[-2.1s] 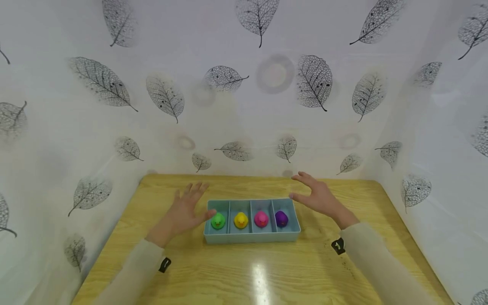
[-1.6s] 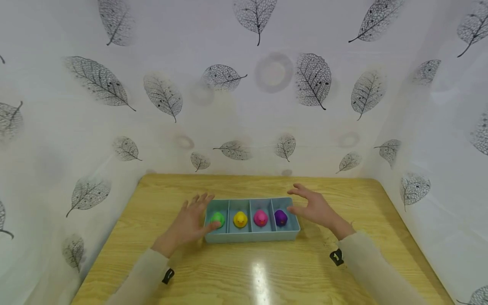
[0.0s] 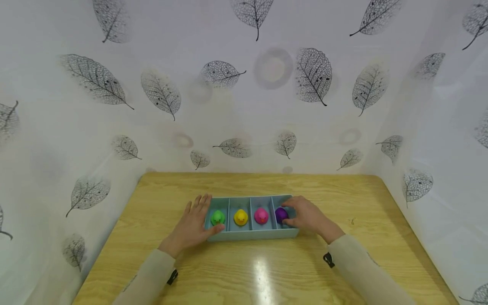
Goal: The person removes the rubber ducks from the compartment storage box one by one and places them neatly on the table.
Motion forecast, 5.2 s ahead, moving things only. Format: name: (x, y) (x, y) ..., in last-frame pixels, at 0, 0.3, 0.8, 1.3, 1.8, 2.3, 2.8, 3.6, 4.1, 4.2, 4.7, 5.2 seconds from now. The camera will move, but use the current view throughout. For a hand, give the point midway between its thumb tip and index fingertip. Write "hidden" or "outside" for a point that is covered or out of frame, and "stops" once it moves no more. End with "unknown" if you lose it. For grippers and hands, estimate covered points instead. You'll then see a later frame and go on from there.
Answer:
purple rubber duck: (281, 215) (281, 215) (281, 215) (281, 215) (281, 215) (282, 214) (288, 203) (309, 205) (319, 211) (320, 213) (320, 217) (318, 219)
right hand: (282, 215) (282, 216) (282, 216) (281, 216) (282, 215) (281, 213) (288, 205) (308, 206) (319, 211) (320, 212) (319, 216) (317, 219)

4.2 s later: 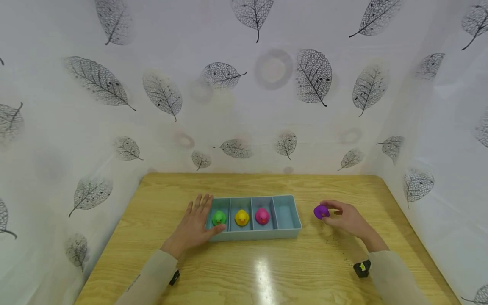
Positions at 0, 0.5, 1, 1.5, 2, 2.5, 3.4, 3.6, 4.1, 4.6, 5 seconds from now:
right hand: (321, 212) (320, 216) (318, 219) (317, 219) (318, 219) (318, 217) (290, 204) (283, 205) (274, 210) (266, 214) (264, 213)

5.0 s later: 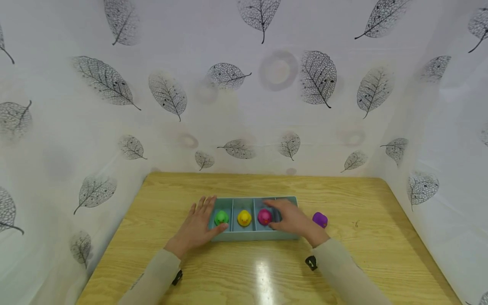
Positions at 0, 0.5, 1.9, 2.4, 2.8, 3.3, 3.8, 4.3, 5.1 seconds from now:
pink rubber duck: (265, 217) (265, 217) (265, 217) (267, 216) (271, 207) (280, 203) (297, 200) (320, 202) (343, 209)
right hand: (266, 214) (264, 214) (264, 217) (266, 218) (271, 210) (278, 207) (295, 201) (318, 203) (340, 210)

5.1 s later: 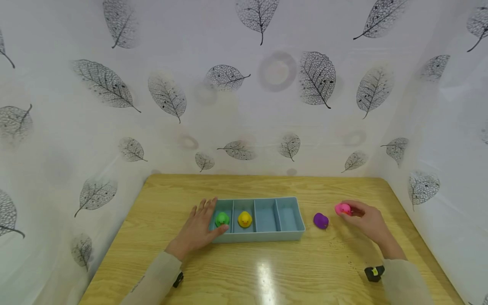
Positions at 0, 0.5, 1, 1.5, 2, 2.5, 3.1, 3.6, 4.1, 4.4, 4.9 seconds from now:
pink rubber duck: (343, 209) (341, 216) (339, 218) stops
right hand: (341, 210) (338, 217) (336, 219) (336, 219) (335, 219) (336, 211) (315, 198) (293, 198) (276, 203) (266, 205) (256, 208)

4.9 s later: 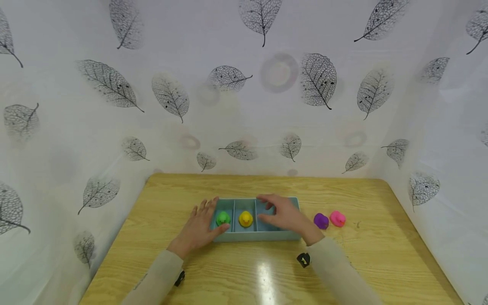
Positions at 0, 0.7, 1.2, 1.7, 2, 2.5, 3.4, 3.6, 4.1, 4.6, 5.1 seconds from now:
yellow rubber duck: (246, 219) (246, 219) (246, 219) (246, 219) (246, 219) (246, 219) (245, 218) (245, 217) (247, 209) (253, 206) (265, 201)
right hand: (257, 208) (250, 214) (248, 216) (246, 217) (245, 217) (245, 218) (244, 218) (244, 218) (246, 210) (251, 208) (264, 203)

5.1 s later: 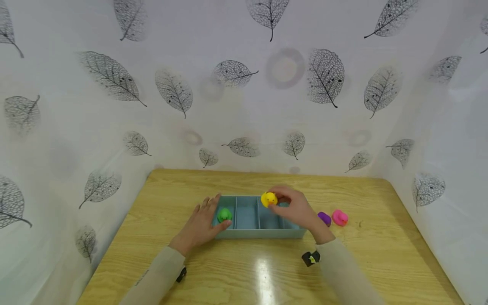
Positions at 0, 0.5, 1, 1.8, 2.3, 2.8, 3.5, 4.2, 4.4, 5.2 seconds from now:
yellow rubber duck: (268, 199) (296, 199) (318, 198) (348, 203) (355, 207) (356, 210) (354, 215) (354, 216) stops
right hand: (267, 201) (296, 200) (317, 199) (348, 203) (356, 208) (356, 211) (355, 216) (355, 217) (356, 217) (343, 194)

